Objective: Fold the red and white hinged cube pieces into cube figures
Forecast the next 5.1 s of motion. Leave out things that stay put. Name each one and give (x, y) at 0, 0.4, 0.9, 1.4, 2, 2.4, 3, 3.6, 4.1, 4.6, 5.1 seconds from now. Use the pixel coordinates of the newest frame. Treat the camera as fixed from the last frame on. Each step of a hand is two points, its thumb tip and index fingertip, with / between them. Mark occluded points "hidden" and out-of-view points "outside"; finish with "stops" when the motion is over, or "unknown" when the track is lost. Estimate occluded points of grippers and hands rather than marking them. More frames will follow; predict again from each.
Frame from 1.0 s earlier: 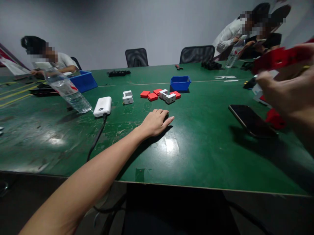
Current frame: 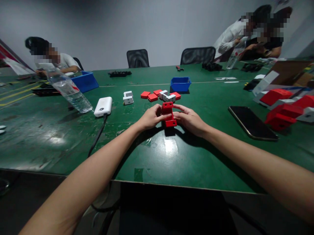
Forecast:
left hand: (171, 116)/(166, 111) (171, 115)/(171, 113) stops
right hand: (172, 115)/(169, 106) (170, 117)/(169, 113) stops

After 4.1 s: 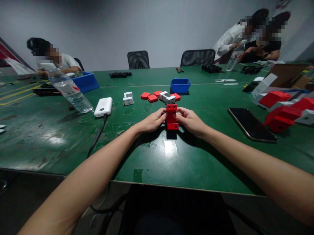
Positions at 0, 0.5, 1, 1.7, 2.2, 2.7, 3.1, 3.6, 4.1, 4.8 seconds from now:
left hand: (170, 115)/(170, 115) (170, 115)/(171, 114) (170, 114)/(171, 114) (170, 114)/(170, 115) (170, 114)/(171, 114) (170, 115)/(171, 115) (170, 114)/(171, 114) (174, 120)/(174, 106) (172, 116)/(164, 107) (172, 121)/(167, 111)
right hand: (170, 117)/(169, 111) (170, 116)/(169, 111) (170, 116)/(169, 112) (170, 117)/(171, 113) (171, 115)/(171, 112) (170, 120)/(170, 112) (170, 120)/(170, 112) (172, 117)/(168, 114) (179, 102)/(174, 107) (176, 120)/(177, 107)

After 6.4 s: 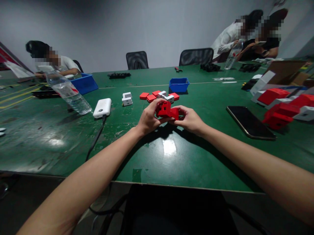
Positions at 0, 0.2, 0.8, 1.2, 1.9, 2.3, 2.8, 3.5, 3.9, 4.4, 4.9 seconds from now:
red U-shaped plastic piece: (167, 111) (171, 115) (172, 122) (169, 110) (168, 108) (167, 111) (173, 112) (171, 112) (171, 114) (171, 113) (173, 118)
left hand: (173, 120)/(166, 103) (176, 126)/(172, 105) (178, 132)/(176, 110) (176, 118)/(167, 104) (158, 101)/(164, 102) (171, 114)/(164, 103) (172, 122)/(171, 104) (168, 123)/(165, 111) (165, 119)/(163, 108) (165, 118)/(165, 105) (175, 126)/(175, 110)
right hand: (169, 123)/(170, 112) (169, 126)/(168, 113) (172, 125)/(167, 113) (169, 123)/(167, 114) (169, 117)/(173, 104) (169, 123)/(170, 106) (169, 122)/(171, 102) (171, 116)/(174, 103) (174, 119)/(176, 109) (172, 120)/(176, 112) (169, 126)/(171, 118)

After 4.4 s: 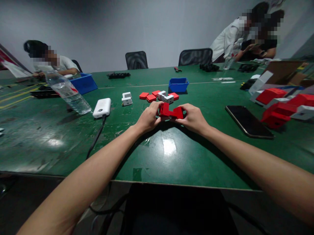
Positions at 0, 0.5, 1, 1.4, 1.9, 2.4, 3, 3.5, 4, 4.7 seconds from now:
red U-shaped plastic piece: (171, 112) (173, 117) (175, 123) (171, 111) (166, 112) (163, 111) (166, 110) (166, 112) stops
left hand: (165, 117)/(165, 104) (175, 126)/(175, 110) (176, 131)/(177, 116) (175, 118)/(170, 105) (168, 105)/(162, 106) (168, 111)/(164, 101) (166, 114)/(160, 109) (164, 119)/(161, 113) (163, 119)/(163, 113) (167, 118)/(162, 102)
right hand: (172, 120)/(176, 111) (169, 125)/(171, 117) (170, 127)/(167, 113) (168, 124)/(167, 116) (167, 122)/(165, 121) (171, 116)/(167, 115) (172, 116)/(170, 110) (172, 117)/(171, 106) (173, 120)/(170, 109) (171, 122)/(172, 108)

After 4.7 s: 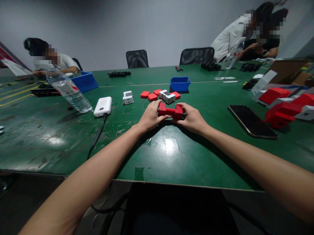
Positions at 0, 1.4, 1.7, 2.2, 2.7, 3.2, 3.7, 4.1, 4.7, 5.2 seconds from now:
red U-shaped plastic piece: (170, 112) (168, 116) (171, 118) (170, 110) (169, 109) (170, 113) (171, 110) (171, 112) (168, 119) (168, 112)
left hand: (170, 117)/(164, 101) (168, 118)/(168, 110) (171, 124)/(173, 109) (172, 120)/(172, 101) (175, 114)/(166, 102) (168, 120)/(163, 109) (171, 121)/(166, 111) (170, 121)/(166, 111) (169, 124)/(172, 113) (175, 121)/(172, 105)
right hand: (173, 121)/(174, 107) (169, 125)/(166, 110) (169, 125)/(166, 112) (169, 121)/(168, 101) (172, 119)/(173, 109) (176, 118)/(177, 108) (173, 115)/(176, 101) (172, 118)/(174, 103) (170, 126)/(166, 110) (169, 123)/(168, 105)

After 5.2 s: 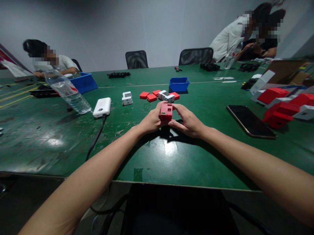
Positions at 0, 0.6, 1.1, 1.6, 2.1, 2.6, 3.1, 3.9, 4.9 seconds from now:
red U-shaped plastic piece: (166, 112) (165, 110) (167, 113) (166, 110) (168, 109) (169, 105) (168, 110) (168, 107) (170, 109)
left hand: (173, 122)/(171, 106) (172, 115)/(161, 103) (166, 121)/(165, 109) (169, 115)/(160, 102) (173, 112)/(161, 102) (170, 107)/(164, 103) (164, 115)/(162, 106) (169, 112)/(163, 102) (166, 118)/(162, 107)
right hand: (168, 124)/(166, 106) (170, 120)/(172, 105) (173, 116)/(172, 104) (174, 119)/(171, 104) (174, 117)/(172, 103) (172, 112)/(175, 104) (176, 114)/(171, 106) (170, 116)/(173, 105) (170, 118)/(177, 106)

